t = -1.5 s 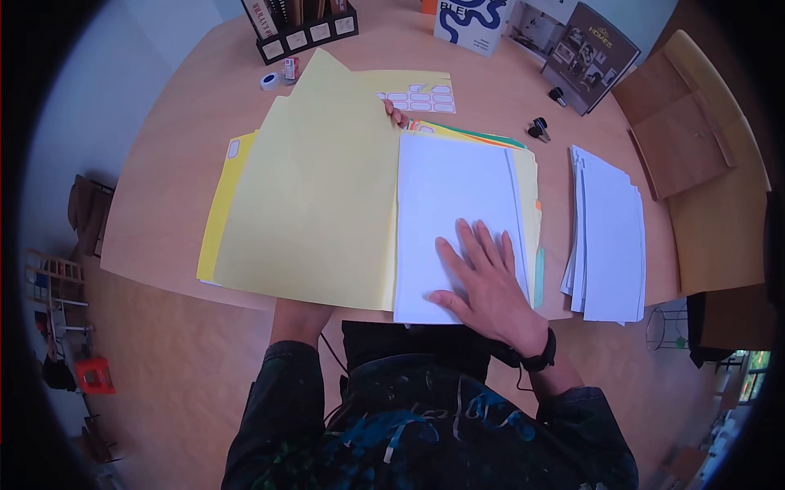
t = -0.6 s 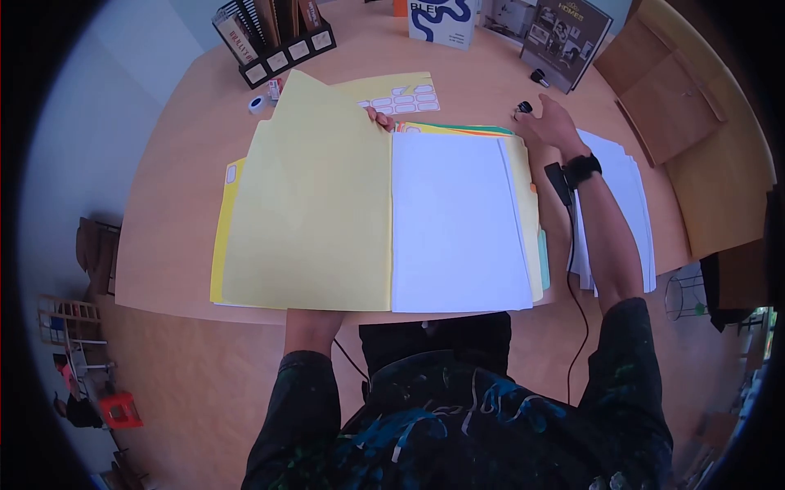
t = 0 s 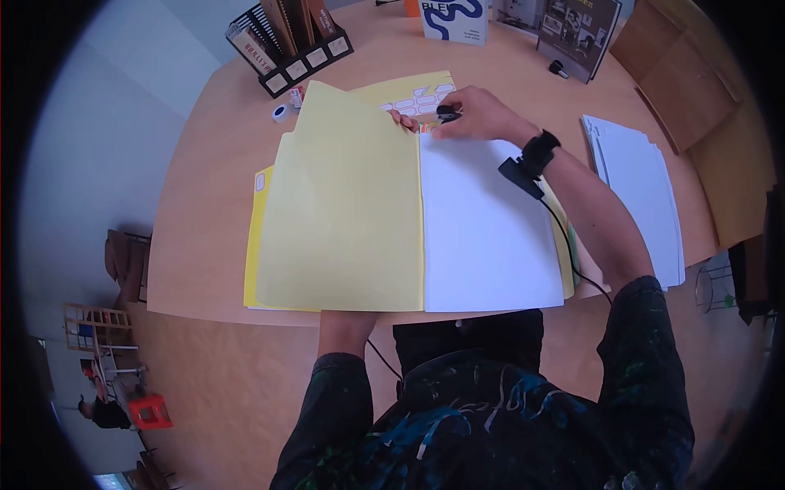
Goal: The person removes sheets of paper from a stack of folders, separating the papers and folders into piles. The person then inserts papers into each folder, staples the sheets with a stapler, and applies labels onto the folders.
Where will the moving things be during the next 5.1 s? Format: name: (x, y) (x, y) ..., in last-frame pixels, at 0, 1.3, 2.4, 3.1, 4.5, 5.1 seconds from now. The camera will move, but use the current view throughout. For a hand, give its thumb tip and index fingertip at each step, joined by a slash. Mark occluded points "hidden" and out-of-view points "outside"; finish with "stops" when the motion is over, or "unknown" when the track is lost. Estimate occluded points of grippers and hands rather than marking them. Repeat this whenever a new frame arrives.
yellow labeled folder: (386, 214) (387, 211) (500, 218) (489, 215) (481, 221) (469, 207)
small black stapler: (449, 114) (555, 102) stops
left hand: (378, 273)/(372, 260) (379, 269)/(372, 256) (427, 129)/(417, 132) (432, 135)/(426, 125) (421, 125)/(419, 120) (399, 111)/(403, 109)
right hand: (438, 128)/(446, 110) (458, 205)/(450, 165) (480, 179)/(469, 147) (492, 74)/(497, 76) (434, 132)/(443, 136) (514, 130)/(515, 126)

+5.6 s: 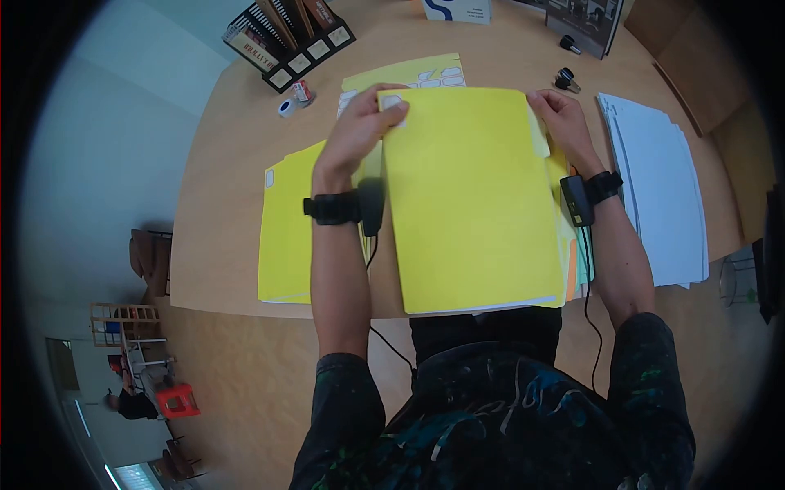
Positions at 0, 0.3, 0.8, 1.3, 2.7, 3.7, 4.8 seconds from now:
yellow labeled folder: (472, 198) (308, 153) (312, 217) (303, 228) stops
yellow labeled folder: hidden (490, 206) (490, 206) (490, 206) (494, 207) (495, 196) (493, 188)
left hand: (407, 102)/(409, 97) (225, 111)/(233, 117) (274, 167)/(257, 175) (369, 146)/(345, 125) (436, 123)/(410, 120) (423, 118)/(416, 115) (416, 109)/(416, 99)
right hand: (526, 100)/(526, 105) (526, 100)/(524, 102) (519, 109)/(519, 107) (521, 108)/(520, 107) (522, 110)/(520, 110) (531, 106)/(531, 93) (544, 98)/(535, 85)

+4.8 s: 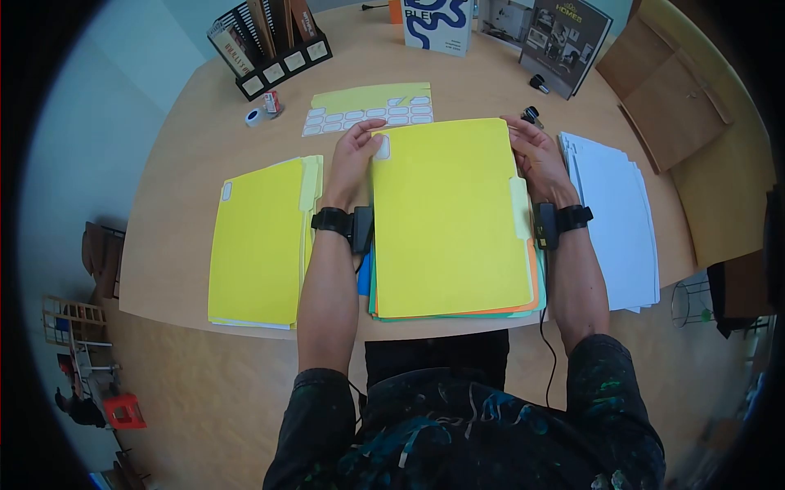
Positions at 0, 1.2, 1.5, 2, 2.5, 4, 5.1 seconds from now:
yellow labeled folder: (450, 218) (400, 224) (388, 225) (385, 226) (370, 227) (354, 226) (349, 223)
white paper sheets: hidden (615, 222) (619, 221) (617, 206) (485, 192) (448, 228) (451, 227)
right hand: (509, 134)/(502, 122) (581, 180)/(592, 180) (595, 197)/(600, 200) (619, 175)/(622, 175) (448, 226)/(439, 212) (424, 253)/(436, 195) (517, 116)/(538, 109)

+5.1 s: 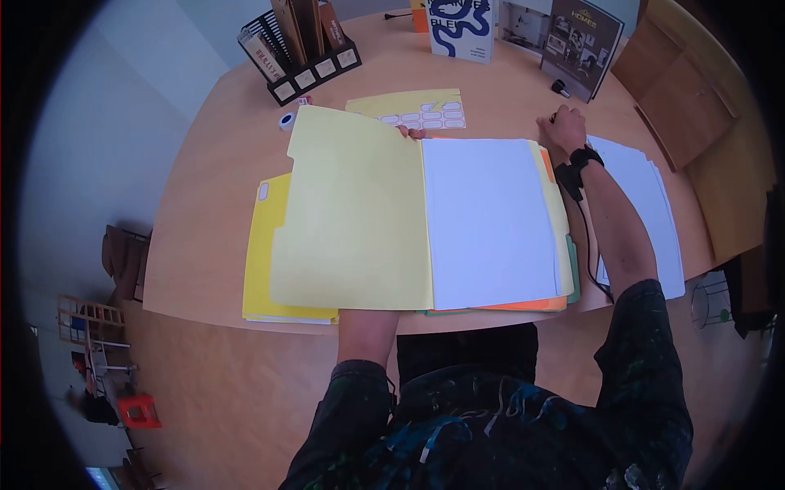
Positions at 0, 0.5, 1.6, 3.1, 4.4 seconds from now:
yellow labeled folder: (392, 220) (396, 218) (395, 217) (498, 227) (488, 235)
small black stapler: (554, 120) (453, 120) (565, 122) stops
left hand: (372, 126)/(377, 129) (384, 123)/(387, 127) (409, 132)/(411, 136) (444, 144)/(438, 134) (441, 142)/(443, 143)
right hand: (542, 119)/(561, 113) (447, 143)/(456, 120) (546, 114)/(569, 97) (500, 104)/(501, 94) (461, 136)/(460, 136)

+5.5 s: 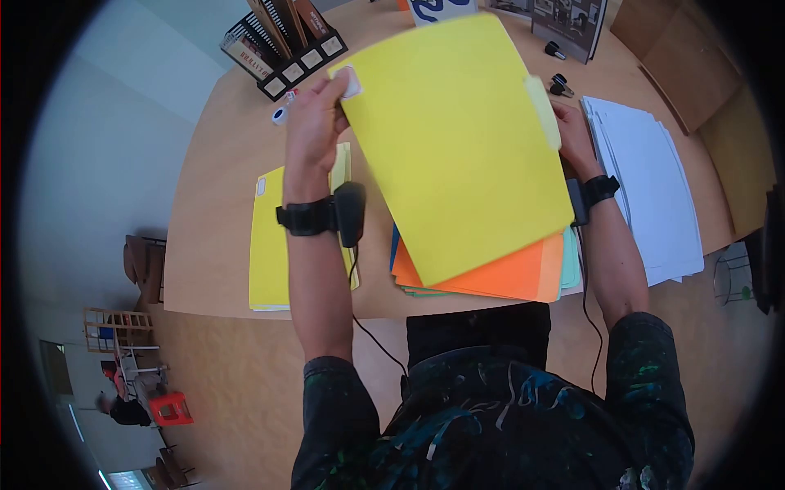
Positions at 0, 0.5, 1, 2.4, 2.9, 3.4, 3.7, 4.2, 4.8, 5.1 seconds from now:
yellow labeled folder: (460, 147) (299, 218) (307, 225) (261, 243) stops
orange labeled folder: (497, 251) (497, 251) (497, 251) (480, 198) (478, 189) (484, 200) (485, 198) (407, 216) (413, 216) (414, 217)
left hand: (345, 75)/(358, 79) (243, 159)/(250, 165) (271, 172)/(253, 174) (427, 131)/(415, 107) (404, 122)/(400, 111) (410, 119)/(419, 117) (407, 119)/(411, 114) (379, 117)/(389, 121) (382, 130)/(392, 133) (390, 131)/(399, 135)
right hand: (539, 98)/(531, 116) (533, 103)/(530, 115) (529, 109)/(529, 114) (530, 114)/(526, 114) (538, 94)/(527, 100) (530, 110)/(527, 112) (526, 115)/(529, 117) (602, 125)/(613, 121) (605, 123)/(611, 123) (610, 119)/(615, 123)

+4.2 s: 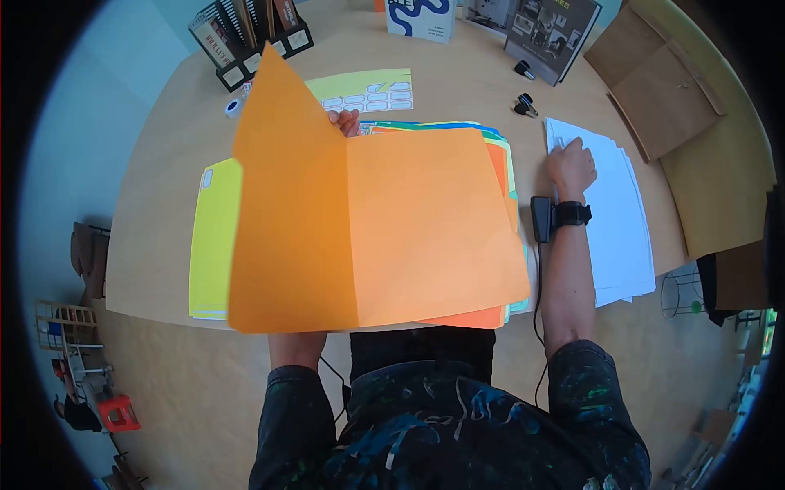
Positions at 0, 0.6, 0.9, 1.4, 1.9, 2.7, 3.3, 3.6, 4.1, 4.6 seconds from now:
orange labeled folder: (352, 227) (359, 226) (359, 228) (362, 225) (341, 219) (336, 221) (336, 224) (331, 221) stops
white paper sheets: (604, 214) (603, 209) (605, 208) (586, 153) (423, 209) (420, 222) stops
small black stapler: (525, 105) (525, 105) (525, 105) (525, 105) (525, 105) (525, 105) (525, 105) (523, 99) (456, 85) (479, 82)
left hand: (334, 120)/(344, 125) (335, 134)/(345, 139) (343, 136)/(353, 141) (323, 144)/(333, 147) (322, 143)/(332, 147) (324, 143)/(334, 147) (335, 142)/(346, 147) (324, 137)/(336, 142) (310, 143)/(322, 148) (319, 117)/(328, 125)
right hand: (562, 148)/(574, 144) (566, 146)/(571, 147) (571, 142)/(576, 146) (560, 111)/(565, 103) (468, 231)/(461, 229) (436, 243)/(438, 182) (501, 109)/(507, 102) (507, 100)/(527, 95) (440, 98)/(456, 85) (457, 90)/(476, 80)

